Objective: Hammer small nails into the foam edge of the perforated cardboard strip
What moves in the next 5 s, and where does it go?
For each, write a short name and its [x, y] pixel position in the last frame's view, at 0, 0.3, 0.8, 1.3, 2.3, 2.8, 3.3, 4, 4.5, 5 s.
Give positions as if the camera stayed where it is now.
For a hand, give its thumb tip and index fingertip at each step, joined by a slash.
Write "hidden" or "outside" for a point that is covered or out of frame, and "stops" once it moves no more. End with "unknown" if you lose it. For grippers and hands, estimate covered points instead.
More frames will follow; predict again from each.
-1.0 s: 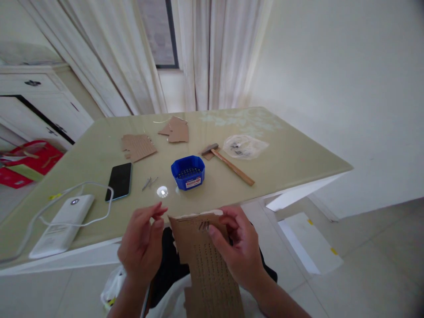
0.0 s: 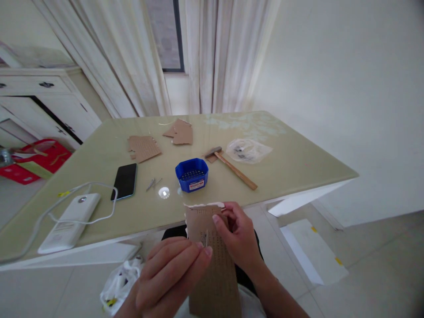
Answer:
perforated cardboard strip with foam edge: [215, 263] [215, 217] [212, 181] [205, 186] [208, 192] [204, 192] [203, 191] [201, 193] [200, 195] [199, 189]
bunch of small nails: [205, 240] [173, 181] [168, 169] [166, 172] hidden hidden hidden hidden hidden hidden
small nail: hidden hidden hidden hidden hidden hidden hidden [164, 171] [172, 154] [172, 159]
left hand: [191, 262]/[206, 252] [171, 177]/[172, 178] [172, 164]/[171, 170] [172, 168]/[169, 173] [181, 163]/[181, 168] [177, 158]/[178, 167] [167, 168]/[163, 174] [165, 165]/[162, 171] [172, 154]/[170, 152] [169, 152]/[166, 158]
right hand: [215, 217]/[216, 212] [220, 181]/[226, 176] [197, 146]/[197, 145] [200, 150]/[203, 153] [196, 155]/[200, 157] [195, 156]/[199, 159] [195, 156]/[200, 161] [194, 158]/[199, 163] [192, 159]/[198, 164] [194, 154]/[199, 163]

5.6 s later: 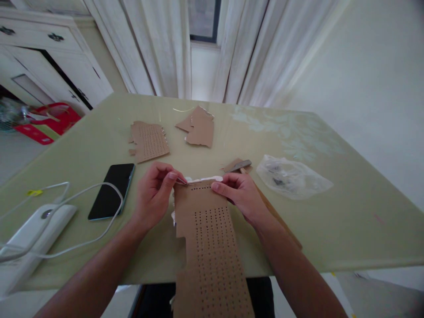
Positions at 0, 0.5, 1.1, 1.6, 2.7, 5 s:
small nail: [182, 183] [188, 184] [190, 188] stops
left hand: [177, 170]/[173, 177] [182, 175]/[181, 180] [185, 181]/[185, 183] [185, 181]/[185, 185] [185, 182]/[186, 186] [189, 184]/[189, 187]

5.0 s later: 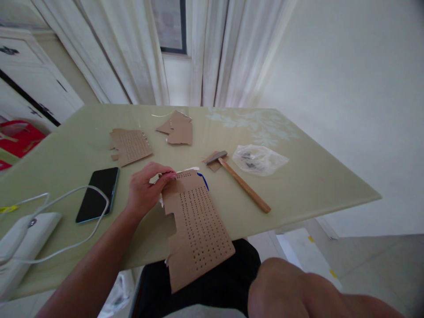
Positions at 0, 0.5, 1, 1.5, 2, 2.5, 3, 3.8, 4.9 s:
wooden-handled hammer: [239, 180] [239, 180] [239, 180] [235, 175] [232, 167] [210, 168] [211, 170] [210, 174] [211, 171]
left hand: [172, 172]/[173, 176] [173, 172]/[173, 176] [173, 174]/[175, 178] [175, 174]/[176, 177] [177, 174]/[178, 179] [177, 173]/[177, 179] [177, 175]/[177, 179] [178, 178]/[178, 182] [184, 191]/[181, 174]

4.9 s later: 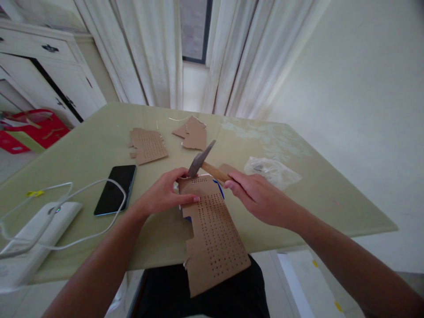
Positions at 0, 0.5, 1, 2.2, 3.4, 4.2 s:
wooden-handled hammer: [230, 181] [244, 182] [239, 182] [235, 189] stops
small nail: hidden hidden hidden [186, 173] [195, 179] [195, 179]
left hand: [200, 197]/[197, 179] [201, 193]/[200, 174] [183, 169]/[182, 161] [185, 170]/[177, 172] [191, 177]/[194, 179] [192, 177]/[194, 179]
right hand: [224, 184]/[225, 190] [237, 171]/[235, 183] [232, 167]/[229, 174] [218, 190]/[224, 185] [215, 193]/[222, 188] [215, 193]/[221, 188]

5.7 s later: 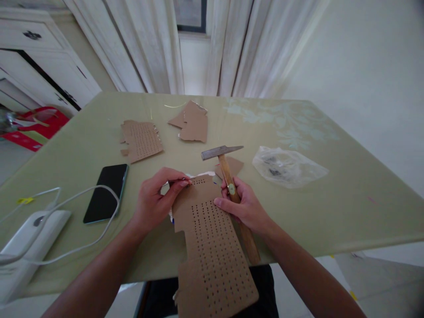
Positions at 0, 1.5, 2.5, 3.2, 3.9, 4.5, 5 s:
wooden-handled hammer: [235, 198] [245, 172] [231, 191] [246, 179] [244, 188] [236, 191] [235, 190]
small nail: hidden hidden hidden hidden [161, 160] [190, 180] [191, 180]
left hand: [185, 181]/[188, 183] [190, 183]/[192, 183] [199, 197]/[194, 183] [171, 166]/[173, 165] [158, 161]/[158, 159] [186, 180]/[188, 180] [188, 180]/[190, 180]
right hand: [213, 200]/[222, 191] [234, 182]/[247, 194] [224, 198]/[234, 202] [236, 162]/[231, 169] [236, 167]/[230, 175] [226, 172]/[221, 182] [224, 174]/[220, 183]

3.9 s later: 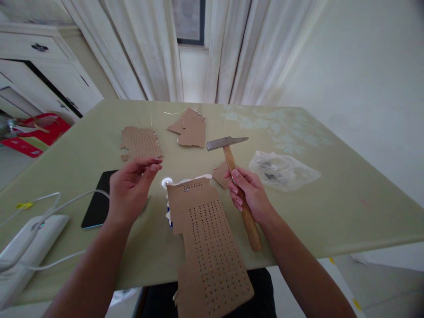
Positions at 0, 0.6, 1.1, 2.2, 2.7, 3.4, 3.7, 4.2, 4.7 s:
wooden-handled hammer: [239, 190] [232, 193] [231, 193] [230, 185] [233, 185] [233, 184] [232, 182] [229, 189] [237, 183]
small nail: [160, 163] [188, 183] [189, 183] [192, 186] [193, 185] [192, 185] hidden hidden hidden
left hand: [157, 165]/[157, 163] [184, 183]/[186, 183] [185, 183]/[187, 183] [189, 185]/[191, 185] [191, 186]/[193, 187] [190, 188]/[193, 186] [194, 194]/[192, 187] [195, 196]/[191, 182] [166, 174]/[164, 177]
right hand: [232, 170]/[226, 178] [222, 175]/[218, 184] [220, 177]/[216, 186] [226, 192]/[238, 198] [225, 191]/[239, 200] [224, 190]/[237, 200] [225, 188]/[238, 198] [225, 195]/[235, 204] [226, 163]/[223, 171]

